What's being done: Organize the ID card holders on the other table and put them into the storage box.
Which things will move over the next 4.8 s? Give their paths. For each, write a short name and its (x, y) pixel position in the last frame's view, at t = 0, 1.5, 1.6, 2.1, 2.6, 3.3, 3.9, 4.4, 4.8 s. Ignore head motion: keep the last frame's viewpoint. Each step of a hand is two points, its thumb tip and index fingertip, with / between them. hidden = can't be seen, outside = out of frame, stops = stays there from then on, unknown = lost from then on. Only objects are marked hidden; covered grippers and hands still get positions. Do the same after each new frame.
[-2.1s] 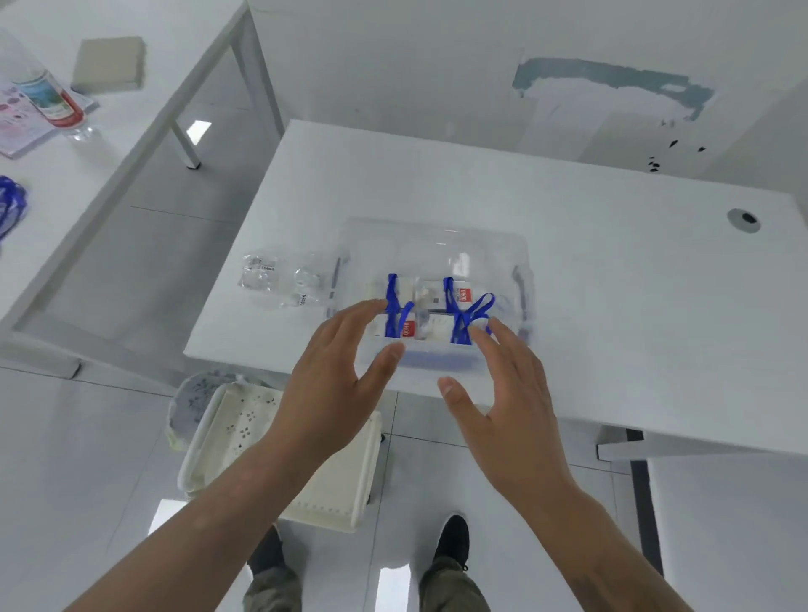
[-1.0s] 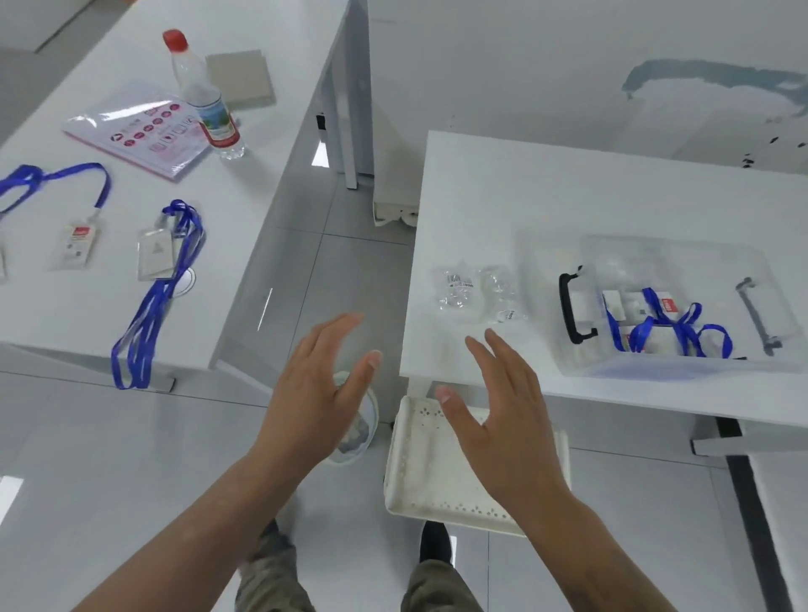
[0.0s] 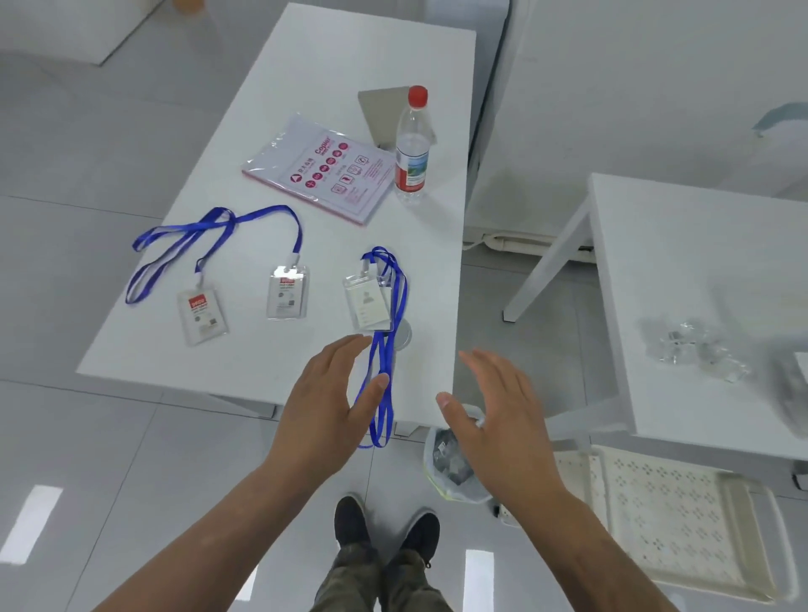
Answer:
clear ID card holder with blue lanyard: (366, 303) (347, 301) (335, 281) (317, 220) (315, 178) (307, 227) (303, 250) (369, 288) (524, 325)
left hand: (385, 378)/(369, 334) (355, 321)/(354, 287) (336, 297)/(341, 282) (307, 221)/(319, 219) (316, 187)/(318, 181) (311, 243)/(312, 242) (310, 263)/(309, 259) (368, 299)/(372, 294) (487, 322)/(494, 335)
right hand: (445, 392)/(462, 351) (364, 280)/(365, 289) (360, 262)/(359, 272) (355, 237)/(328, 252) (314, 205)/(316, 228) (316, 254)/(321, 273) (310, 297)/(312, 316) (385, 290)/(401, 291) (522, 323)/(538, 308)

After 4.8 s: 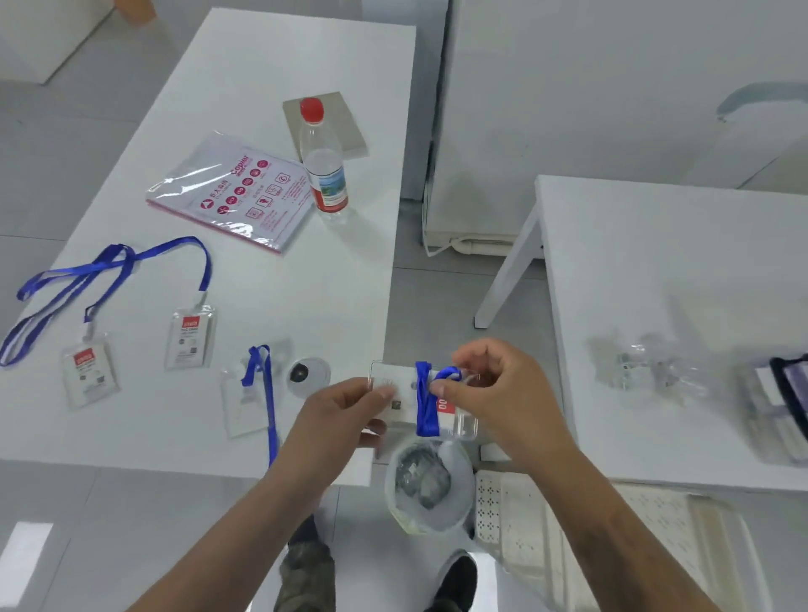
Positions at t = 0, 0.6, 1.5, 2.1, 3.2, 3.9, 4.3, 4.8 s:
clear ID card holder with blue lanyard: (422, 400) (662, 469) outside outside outside hidden hidden hidden
clear ID card holder with blue lanyard: (245, 401) (245, 401) (245, 401) (245, 401) (245, 401) (245, 401) (245, 401) (226, 399)
left hand: (391, 388)/(401, 403) (576, 439)/(572, 432) outside outside (578, 467)/(565, 425) (294, 465)/(294, 437) (225, 410)/(217, 387) (238, 392)/(225, 366)
right hand: (431, 388)/(451, 368) (625, 436)/(645, 408) outside outside (718, 481)/(702, 433) (405, 470)/(408, 436) (250, 406)/(269, 391) (229, 374)/(229, 392)

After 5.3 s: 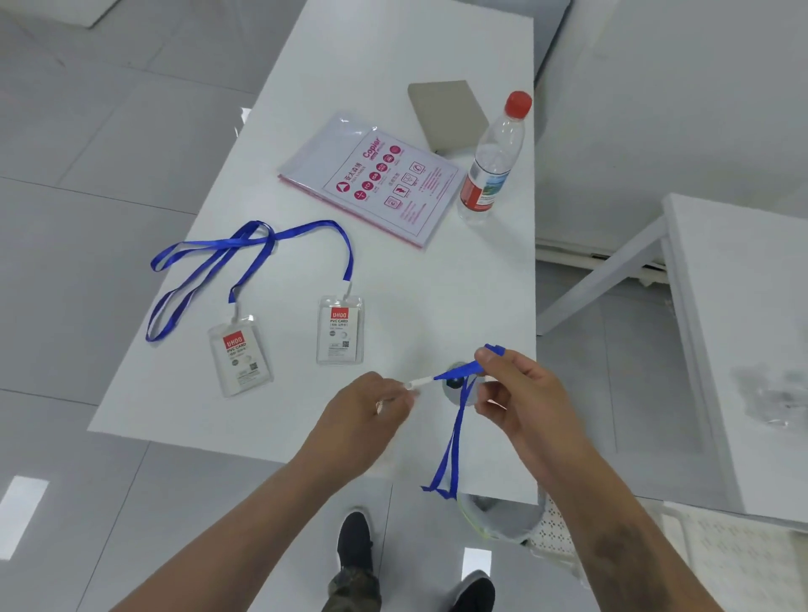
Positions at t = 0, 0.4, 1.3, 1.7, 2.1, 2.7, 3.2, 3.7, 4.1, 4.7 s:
clear ID card holder with blue lanyard: (389, 397) (428, 474) (468, 378) (481, 441) (466, 401) (464, 425) (496, 473) (689, 527) outside outside
left hand: (413, 389)/(415, 404) (460, 435)/(475, 437) (478, 379)/(485, 379) (476, 425)/(477, 428) (465, 396)/(467, 402) (471, 418)/(468, 423) (495, 458)/(501, 459) (714, 528)/(720, 527) outside outside
right hand: (476, 355)/(471, 366) (514, 375)/(516, 389) (508, 429)/(483, 433) (517, 409)/(509, 412) (482, 470)/(481, 516) (487, 485)/(479, 506) (510, 461)/(531, 449) (726, 523)/(753, 536) outside outside

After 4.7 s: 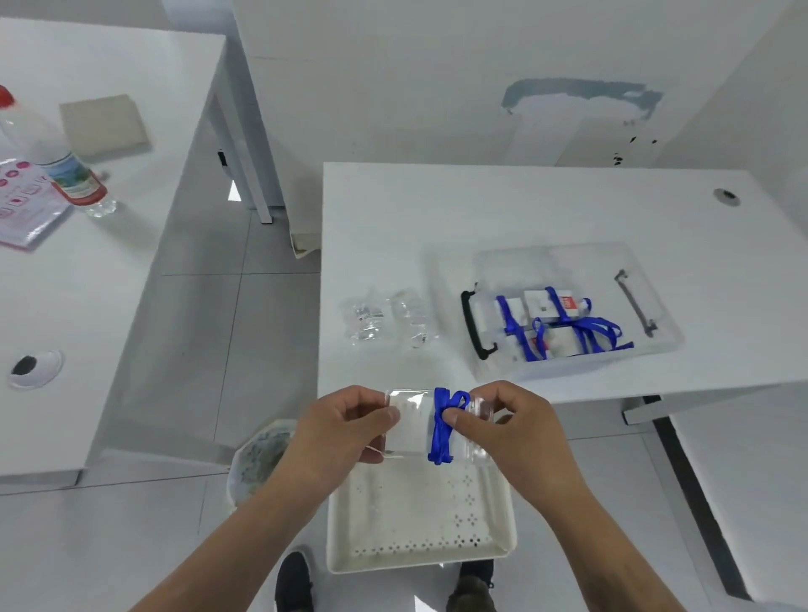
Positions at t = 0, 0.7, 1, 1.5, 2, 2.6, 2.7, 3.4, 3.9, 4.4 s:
clear ID card holder with blue lanyard: (436, 424) (586, 311) (541, 299) (531, 298) (517, 307) (517, 307) (517, 307) hidden hidden hidden
left hand: (393, 413)/(395, 411) (579, 304)/(557, 292) (558, 291)/(545, 295) (559, 295)/(506, 283) (552, 306)/(533, 276) (263, 448)/(247, 390) (241, 462)/(224, 403) outside outside outside
right hand: (446, 414)/(470, 419) (607, 295)/(615, 286) (552, 287)/(568, 276) (548, 285)/(552, 283) (603, 285)/(593, 270) (348, 466)/(377, 394) (322, 474)/(357, 398) (12, 453)/(67, 382) outside outside

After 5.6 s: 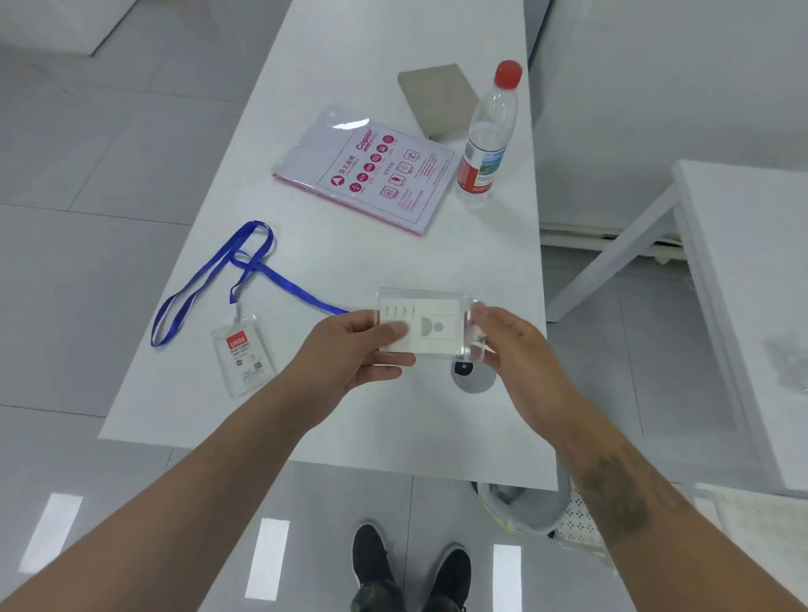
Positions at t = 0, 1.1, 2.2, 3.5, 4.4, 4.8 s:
clear ID card holder with blue lanyard: (427, 326) (524, 370) (500, 397) outside outside outside
left hand: (403, 327)/(410, 323) (504, 383)/(508, 379) (479, 402)/(479, 403) outside outside outside
right hand: (468, 303)/(459, 337) (543, 413)/(549, 414) (549, 458)/(524, 451) outside outside outside

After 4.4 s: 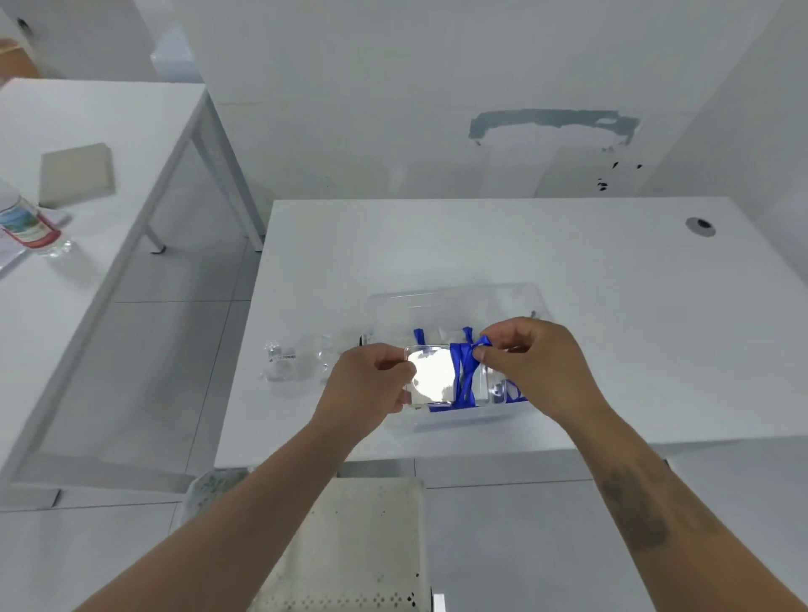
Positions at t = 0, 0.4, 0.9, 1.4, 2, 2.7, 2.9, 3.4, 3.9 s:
clear ID card holder with blue lanyard: (452, 376) (449, 385) (436, 390) (436, 390) (436, 390) hidden hidden hidden hidden
left hand: (405, 368)/(415, 364) (402, 358)/(404, 359) (424, 335)/(420, 321) (164, 457)/(174, 415) outside outside outside outside outside
right hand: (477, 350)/(481, 341) (457, 360)/(459, 355) (464, 333)/(468, 312) (237, 450)/(246, 409) outside outside outside outside outside

